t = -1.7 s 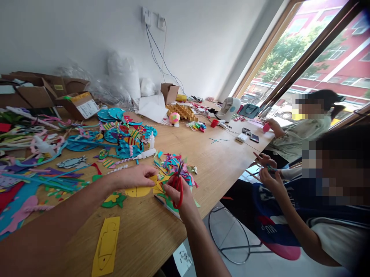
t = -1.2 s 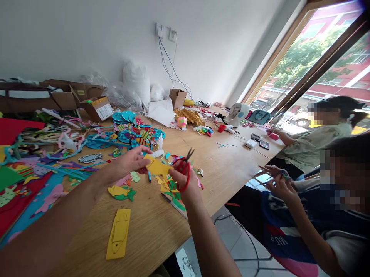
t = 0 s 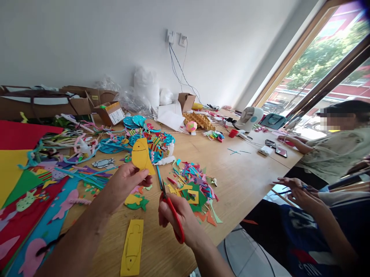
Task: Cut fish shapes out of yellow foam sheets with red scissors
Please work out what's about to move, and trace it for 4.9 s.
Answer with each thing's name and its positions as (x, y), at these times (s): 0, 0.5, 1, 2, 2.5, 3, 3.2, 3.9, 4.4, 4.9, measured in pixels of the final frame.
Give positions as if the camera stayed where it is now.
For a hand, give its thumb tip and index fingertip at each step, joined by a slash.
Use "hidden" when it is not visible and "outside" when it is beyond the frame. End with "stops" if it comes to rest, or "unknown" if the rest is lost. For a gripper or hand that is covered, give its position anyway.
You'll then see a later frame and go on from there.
yellow foam fish cutout: (142, 156) (143, 159) (144, 160) (148, 163) (150, 167) (151, 169) stops
left hand: (153, 171)/(151, 173) (154, 175)/(155, 180) (155, 176)/(156, 184) (156, 180)/(155, 182) (156, 182)/(156, 183) (156, 182)/(155, 185) (155, 182)/(155, 185) (155, 182)/(154, 186) (156, 182)/(155, 186) (157, 179)/(156, 180)
right hand: (158, 200)/(162, 215) (148, 204)/(160, 216) (150, 205)/(163, 216) (154, 210)/(169, 218) (154, 210)/(170, 217) (155, 210)/(169, 217) (156, 210)/(172, 216) (155, 210)/(171, 217) (155, 210)/(172, 216) (155, 211)/(169, 219)

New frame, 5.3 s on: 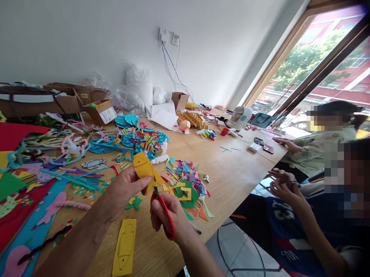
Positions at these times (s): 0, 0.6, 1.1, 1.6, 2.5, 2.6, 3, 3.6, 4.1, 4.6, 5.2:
left hand: (154, 177)/(152, 178) (156, 179)/(153, 185) (158, 180)/(153, 189) (159, 181)/(155, 188) (158, 179)/(154, 186) (158, 178)/(154, 186) (160, 178)/(156, 185) (160, 180)/(156, 189) (157, 177)/(153, 182) (158, 177)/(154, 187) (159, 180)/(153, 196)
right hand: (151, 200)/(154, 215) (153, 202)/(152, 212) (155, 198)/(153, 214) (156, 197)/(152, 209) (156, 198)/(153, 210) (157, 200)/(154, 211) (158, 199)/(153, 211) (157, 196)/(156, 213) (156, 201)/(155, 216) (155, 202)/(154, 216) (158, 198)/(147, 210)

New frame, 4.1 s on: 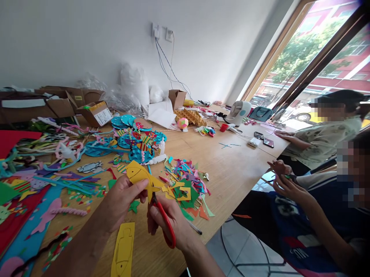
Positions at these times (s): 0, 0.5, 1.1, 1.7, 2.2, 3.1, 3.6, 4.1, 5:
yellow foam fish cutout: (140, 175) (140, 174) (143, 178) (144, 178) (146, 181) (146, 182) (146, 186) (147, 188) (148, 190)
left hand: (150, 180)/(147, 186) (151, 180)/(147, 191) (153, 183)/(147, 200) (154, 185)/(147, 203) (153, 182)/(146, 198) (153, 183)/(145, 195) (152, 182)/(146, 193) (154, 183)/(148, 193) (155, 185)/(150, 193)
right hand: (149, 206)/(150, 221) (149, 207)/(149, 221) (151, 203)/(142, 215) (148, 200)/(151, 219) stops

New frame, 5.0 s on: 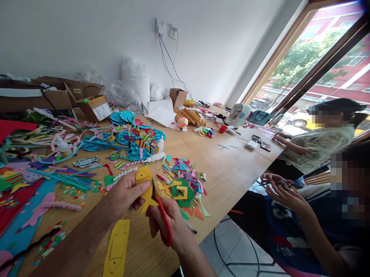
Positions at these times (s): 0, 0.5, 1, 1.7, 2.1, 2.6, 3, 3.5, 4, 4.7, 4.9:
yellow foam fish cutout: (146, 187) (146, 190) (146, 190) (146, 194) (146, 196) (145, 197) (146, 199) (145, 199) (145, 200) stops
left hand: (154, 182)/(148, 191) (154, 185)/(147, 193) (152, 179)/(147, 189) (154, 184)/(148, 191) (154, 184)/(151, 190) (155, 185)/(151, 193) (155, 182)/(154, 191) (154, 181)/(153, 190) (156, 184)/(156, 191) stops
right hand: (149, 202)/(147, 217) (150, 204)/(149, 222) (147, 204)/(147, 221) (150, 203)/(144, 223) (150, 203)/(153, 222) stops

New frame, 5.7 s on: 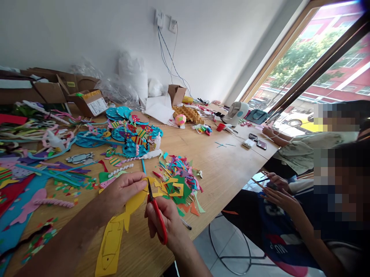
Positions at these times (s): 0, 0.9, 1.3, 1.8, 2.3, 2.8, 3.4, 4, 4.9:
red scissors: (157, 209) (159, 211) (162, 215) (163, 217) (165, 217) (168, 214) (172, 221) (162, 227) (167, 226)
yellow foam fish cutout: (135, 202) (136, 207) (134, 210) (129, 210) (130, 206) (134, 201) (111, 178) (107, 197) (107, 197)
yellow foam strip with fish outline: (110, 247) (110, 247) (110, 247) (110, 247) (110, 247) (110, 247) (110, 247) (110, 247) (116, 232)
left hand: (152, 182)/(147, 192) (155, 191)/(155, 199) (151, 194)/(150, 198) (152, 198)/(151, 197) (152, 197)/(152, 200) (157, 197)/(156, 198) (128, 170)/(125, 171) (108, 186)/(112, 183) (120, 220)/(120, 221)
right hand: (146, 201)/(147, 222) (147, 205)/(151, 223) (149, 210)/(156, 227) (150, 216)/(160, 230) (153, 217)/(164, 229) (157, 214)/(170, 225) (165, 217)/(175, 224) (160, 222)/(164, 232) (159, 224)/(169, 230)

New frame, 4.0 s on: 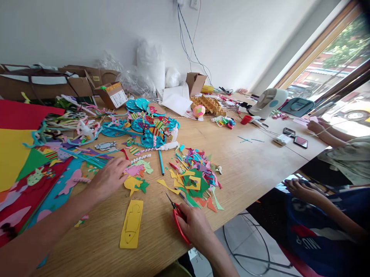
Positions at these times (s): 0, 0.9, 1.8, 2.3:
red scissors: (177, 217) (183, 217) (161, 213) (168, 220)
yellow foam strip with fish outline: (132, 224) (136, 215) (141, 223) (139, 224)
left hand: (129, 173)/(132, 170) (139, 204)/(139, 205) (127, 223)/(141, 214) (114, 192)/(127, 179)
right hand: (176, 212)/(179, 222) (175, 214)/(185, 221) (163, 217)/(162, 219) (172, 224)/(173, 224)

